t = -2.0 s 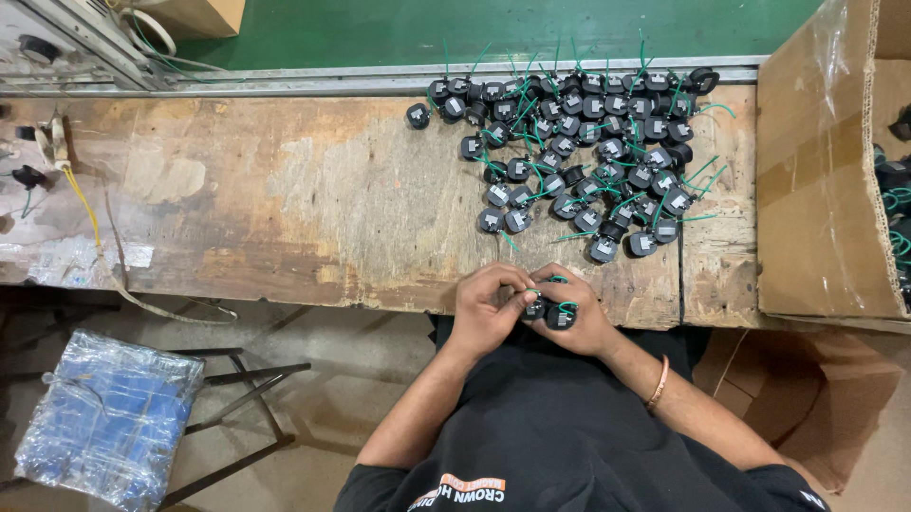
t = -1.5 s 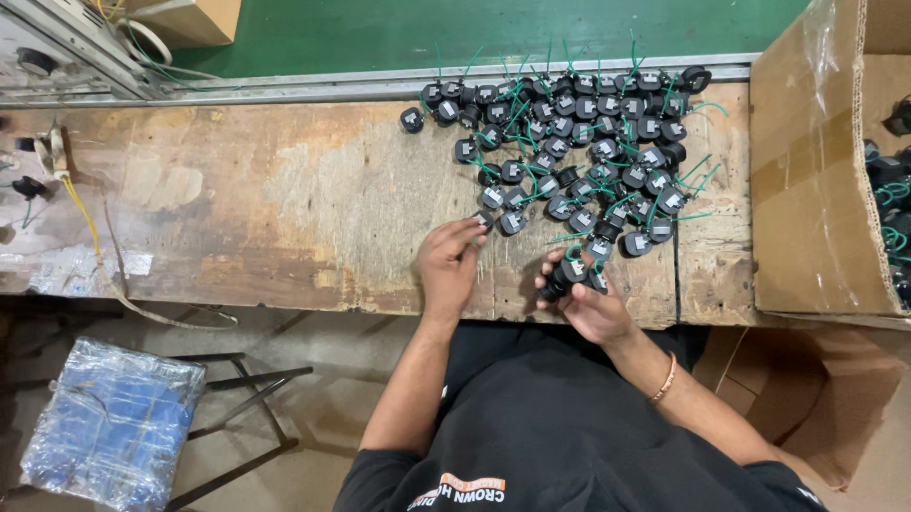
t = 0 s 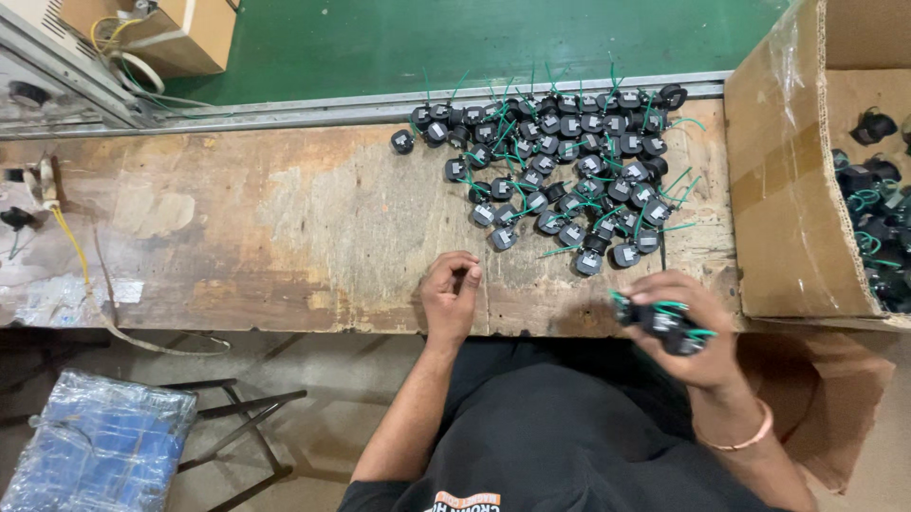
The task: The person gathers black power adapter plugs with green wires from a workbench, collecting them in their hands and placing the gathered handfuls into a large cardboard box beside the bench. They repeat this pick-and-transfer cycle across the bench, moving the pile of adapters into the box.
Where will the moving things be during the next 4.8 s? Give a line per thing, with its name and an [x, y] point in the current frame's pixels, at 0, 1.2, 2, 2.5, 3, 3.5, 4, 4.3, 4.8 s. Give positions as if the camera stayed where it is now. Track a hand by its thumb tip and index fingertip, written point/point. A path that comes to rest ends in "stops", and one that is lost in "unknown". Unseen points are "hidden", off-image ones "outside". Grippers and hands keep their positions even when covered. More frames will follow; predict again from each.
bunch of black adapters with green wires: [662, 324] [888, 213] hidden hidden hidden hidden hidden hidden hidden
black adapter with green wire: [503, 239] [503, 239] [502, 234] [495, 272] [495, 285] [546, 308] [543, 302] [539, 310] [543, 321]
left hand: [478, 266]/[474, 267] [490, 269]/[485, 266] [524, 286]/[513, 234] [516, 281]/[505, 250] [495, 275]/[505, 265] [530, 293]/[538, 284] [531, 307]/[523, 299] [537, 303]/[520, 301] [484, 248]/[466, 223]
right hand: [628, 327]/[640, 299] [868, 221]/[850, 224] [572, 303]/[574, 287] [532, 325]/[528, 314] [543, 311]/[536, 295] [535, 325]/[535, 296] [536, 319]/[534, 291] [536, 320]/[532, 295] [527, 330]/[526, 311]

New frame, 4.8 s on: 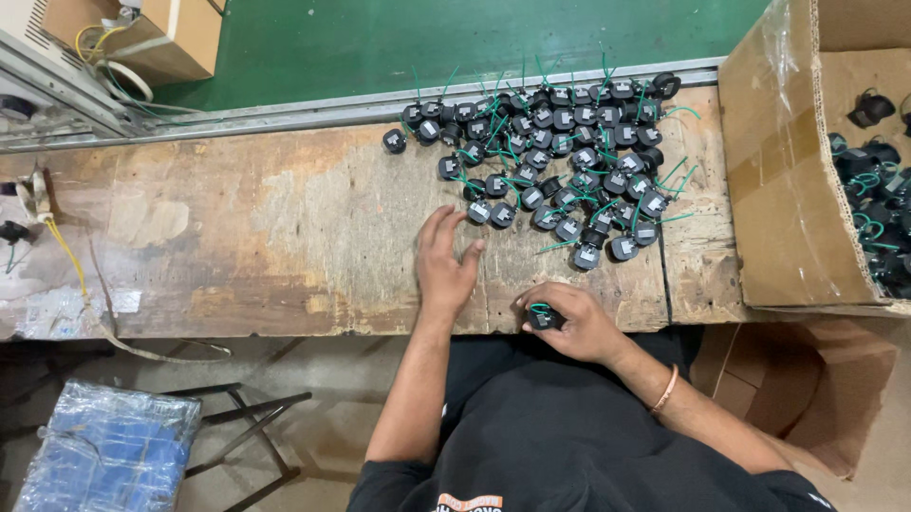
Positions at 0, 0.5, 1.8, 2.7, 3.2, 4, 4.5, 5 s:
black adapter with green wire: [478, 212] [459, 250] [531, 312] [563, 296] [551, 306] hidden hidden hidden
black adapter with green wire: [503, 215] [503, 215] [503, 215] [506, 232] [523, 306] [539, 311] [567, 298] [569, 319]
left hand: [481, 245]/[462, 220] [476, 246]/[461, 234] [527, 301]/[518, 288] [516, 252]/[514, 229] [518, 287]/[521, 281] [538, 303]/[518, 297] [494, 262]/[479, 243] [481, 224]/[471, 207]
right hand: [527, 326]/[525, 307] [540, 315]/[528, 296] [536, 324]/[532, 299] [548, 306]/[538, 291] [535, 334]/[534, 287] [536, 322]/[535, 296] [545, 317]/[552, 292] [536, 331]/[547, 317]

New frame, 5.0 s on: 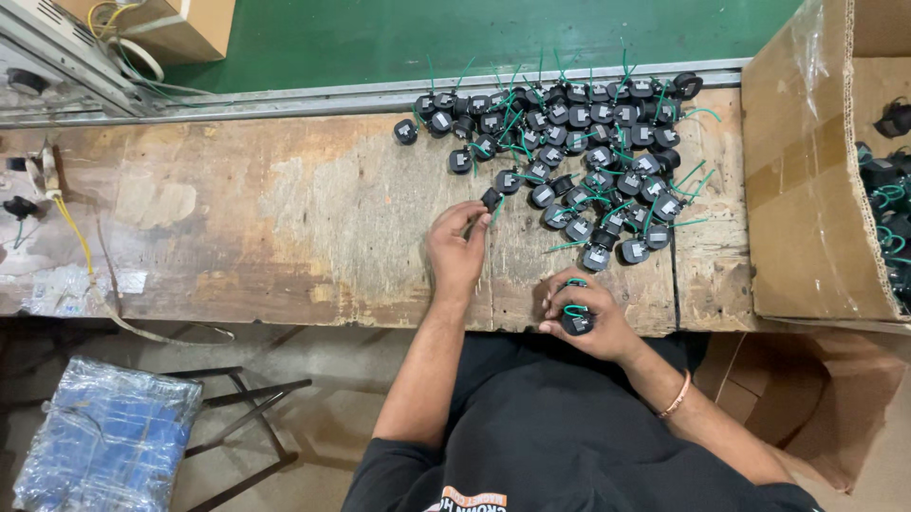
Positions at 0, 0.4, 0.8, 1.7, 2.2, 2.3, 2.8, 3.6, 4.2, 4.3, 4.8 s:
black adapter with green wire: [576, 320] [575, 319] [575, 316] [736, 373] hidden hidden hidden hidden hidden hidden hidden
black adapter with green wire: [491, 199] [498, 212] [491, 219] [475, 235] [473, 235] [471, 235] [518, 289] [544, 296] [550, 301] [549, 301] [558, 301]
left hand: [491, 219]/[481, 201] [500, 228]/[493, 211] [498, 233]/[495, 220] [472, 228]/[476, 215] [465, 236]/[474, 211] [463, 237]/[473, 212] [520, 274]/[520, 261] [545, 289]/[534, 278] [517, 242]/[507, 227] [510, 229]/[493, 203] [527, 229]/[513, 180]
right hand: [541, 329]/[553, 316] [542, 328]/[553, 315] [540, 326]/[552, 314] [673, 347]/[693, 331] [836, 258]/[857, 244] [845, 257]/[871, 240] [531, 322]/[529, 273] [541, 306]/[545, 279] [538, 315]/[541, 287] [538, 315]/[540, 287] [554, 308]/[536, 280]

